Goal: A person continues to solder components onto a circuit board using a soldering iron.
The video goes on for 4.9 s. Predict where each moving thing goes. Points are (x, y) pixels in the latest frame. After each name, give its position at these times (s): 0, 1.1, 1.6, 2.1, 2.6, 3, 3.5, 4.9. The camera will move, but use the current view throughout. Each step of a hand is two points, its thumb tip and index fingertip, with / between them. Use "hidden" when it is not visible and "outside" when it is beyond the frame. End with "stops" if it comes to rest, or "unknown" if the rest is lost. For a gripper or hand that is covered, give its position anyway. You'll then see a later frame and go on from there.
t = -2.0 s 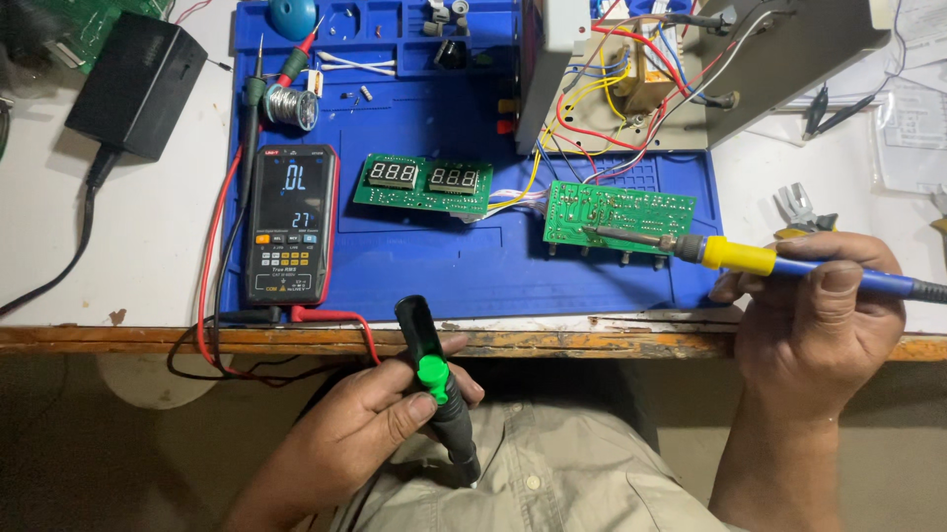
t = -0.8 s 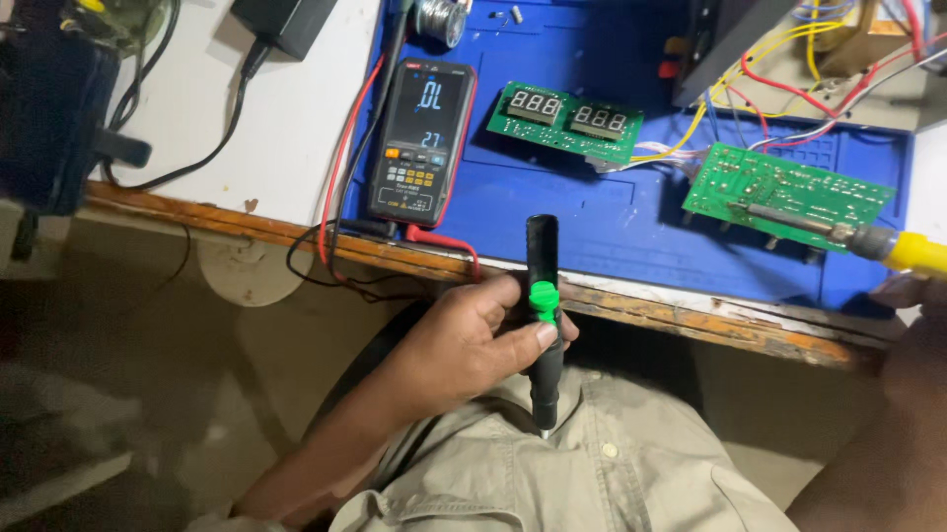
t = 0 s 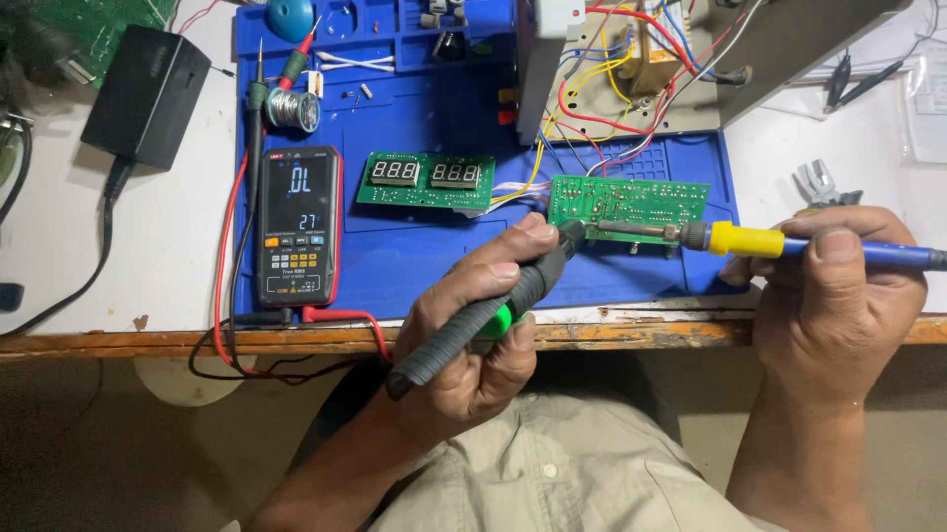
blue and yellow soldering iron: (747, 241) (762, 240) (761, 219) (760, 208) (794, 228) (756, 229) (746, 238) (748, 230)
black and green desoldering pump: (493, 307) (434, 364) (402, 354) (423, 356) (469, 401) (413, 378) (429, 333) (451, 278)
left hand: (524, 336)/(512, 286) (436, 387)/(467, 371) (405, 330)/(441, 294) (425, 359)/(441, 262) (473, 399)/(499, 343) (447, 406)/(465, 358) (480, 357)/(474, 295) (490, 297)/(464, 241)
right hand: (830, 244)/(798, 248) (878, 237)/(820, 240) unknown

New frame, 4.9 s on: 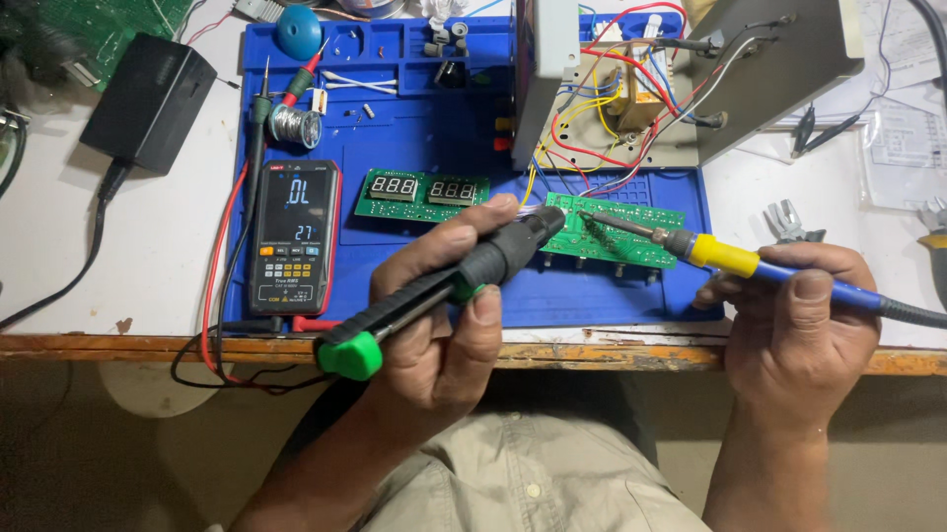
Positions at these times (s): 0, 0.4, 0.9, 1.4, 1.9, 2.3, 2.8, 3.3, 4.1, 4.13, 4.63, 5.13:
blue and yellow soldering iron: (725, 256) (727, 261) (722, 262) (718, 270) (729, 262) (726, 265) (720, 269) (726, 265) (726, 273) (725, 274) (720, 279) (765, 270)
black and green desoldering pump: (456, 284) (193, 254) (163, 196) (157, 210) (149, 229) stops
left hand: (488, 305)/(467, 251) (247, 265)/(206, 199) (193, 212)/(155, 185) (249, 212)/(209, 179) (566, 279)/(569, 202) (562, 280)/(564, 197) (562, 282)/(564, 197) (563, 280)/(564, 198) (566, 277)/(564, 202) (566, 277)/(565, 202) (567, 276)/(563, 201) (566, 260)/(560, 188)
right hand: (813, 286)/(779, 266) (815, 293)/(781, 271) (807, 290)/(774, 275) (795, 300)/(767, 285) (796, 287)/(777, 270) (785, 284)/(768, 272) (779, 289)/(764, 278) (793, 285)/(770, 274) (791, 287)/(769, 279) (789, 290)/(766, 282) (784, 295)/(765, 286) (842, 289)/(811, 279)

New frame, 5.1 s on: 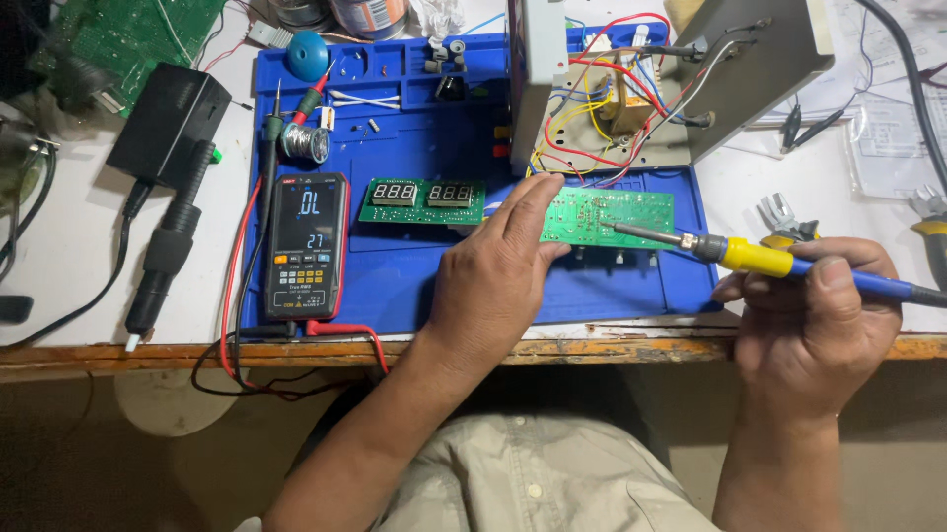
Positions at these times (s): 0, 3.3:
blue and yellow soldering iron: (758, 259) (785, 267)
green circuit board with solder joints: (604, 217) (609, 247)
spool of solder wire: (305, 143) (354, 158)
left hand: (565, 258)/(556, 189) (366, 157)/(347, 125)

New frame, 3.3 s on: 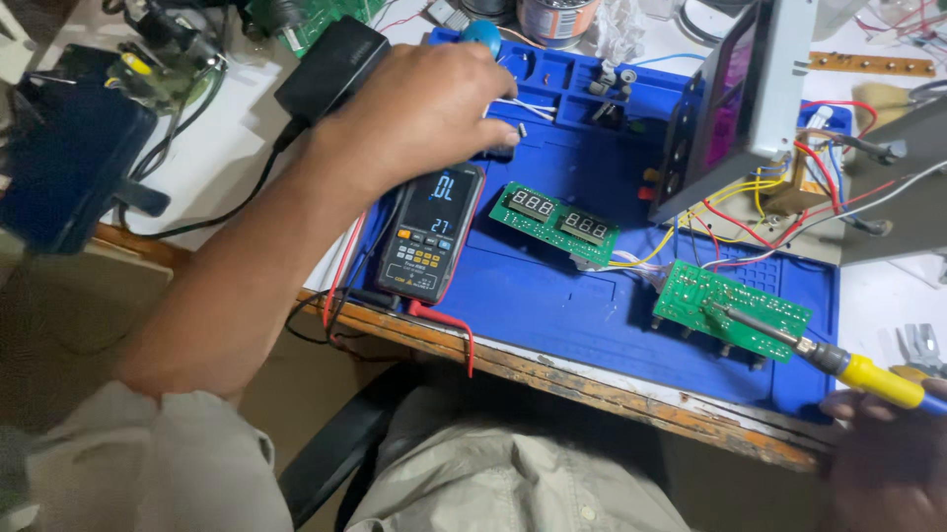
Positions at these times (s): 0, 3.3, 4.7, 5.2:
blue and yellow soldering iron: (883, 381) (838, 386) (840, 375) (851, 378)
left hand: (510, 147)/(501, 110) (599, 197)/(618, 193) (603, 191)/(582, 183) (581, 209)/(587, 187)
right hand: (942, 416)/(928, 388) (887, 389)/(865, 410) (892, 409)/(872, 383) (925, 404)/(901, 378)

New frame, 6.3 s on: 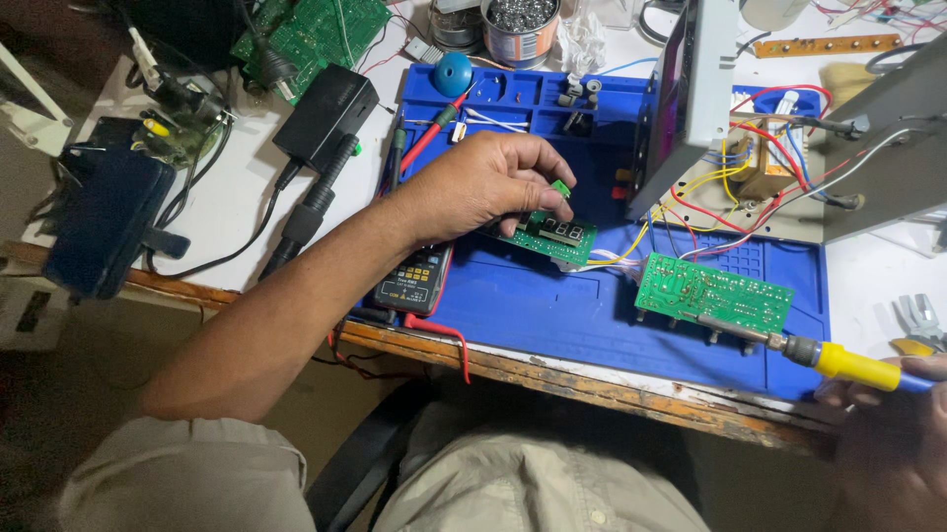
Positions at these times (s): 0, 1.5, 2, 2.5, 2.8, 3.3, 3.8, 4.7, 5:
blue and yellow soldering iron: (858, 366) (869, 357) (886, 337) (896, 326) (903, 346) (867, 368) (852, 365) (835, 360) (836, 356)
small green terminal block: (559, 189) hidden (565, 168) stops
round teal desoldering wick dispenser: (453, 74) (453, 74) (453, 74) (458, 62) (473, 67) (590, 339) (621, 344) stops
left hand: (563, 208)/(573, 197) (543, 187)/(547, 168) (397, 44)/outside (466, 82)/(437, 81) (471, 83)/(460, 47) (590, 363)/(612, 295) (631, 373)/(638, 322) stops
right hand: (945, 355)/(928, 320) outside/(931, 374) unknown

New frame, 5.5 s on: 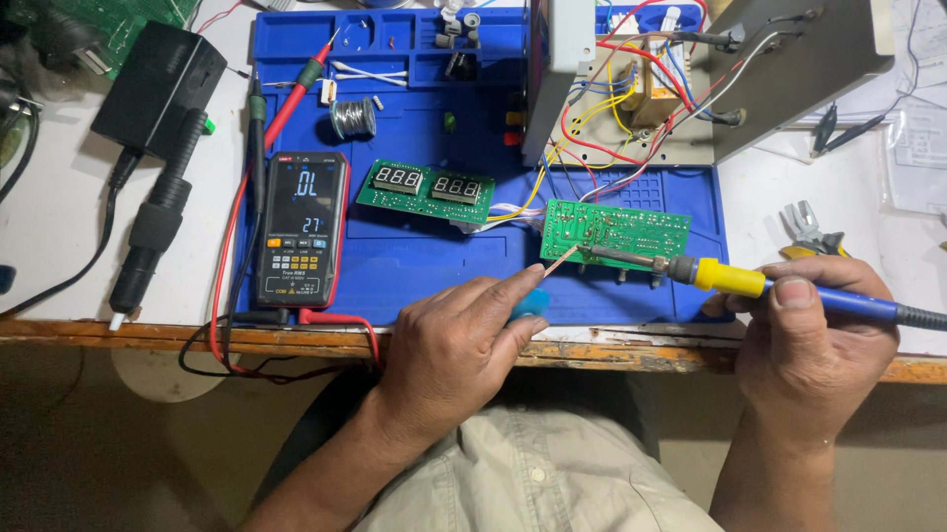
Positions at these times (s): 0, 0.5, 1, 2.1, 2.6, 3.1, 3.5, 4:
blue and yellow soldering iron: (731, 278) (730, 277) (732, 279) (732, 286) (732, 260) (726, 253) (727, 243) (726, 234)
round teal desoldering wick dispenser: (530, 301) (530, 302) (530, 303) (529, 309) (541, 272) (542, 273) (549, 257) (547, 255)
left hand: (541, 329)/(540, 278) (541, 329)/(540, 279) (542, 331)/(541, 280) (542, 334)/(539, 284) (557, 297)/(554, 244) (557, 299)/(557, 246) (564, 285)/(564, 233) (563, 279)/(563, 224)
right hand: (789, 291)/(775, 286) (789, 290)/(775, 285) (790, 295)/(779, 286) (800, 306)/(787, 289) (806, 289)/(785, 269) (795, 273)/(776, 263) (791, 254)/(775, 249) (790, 239)/(771, 237)

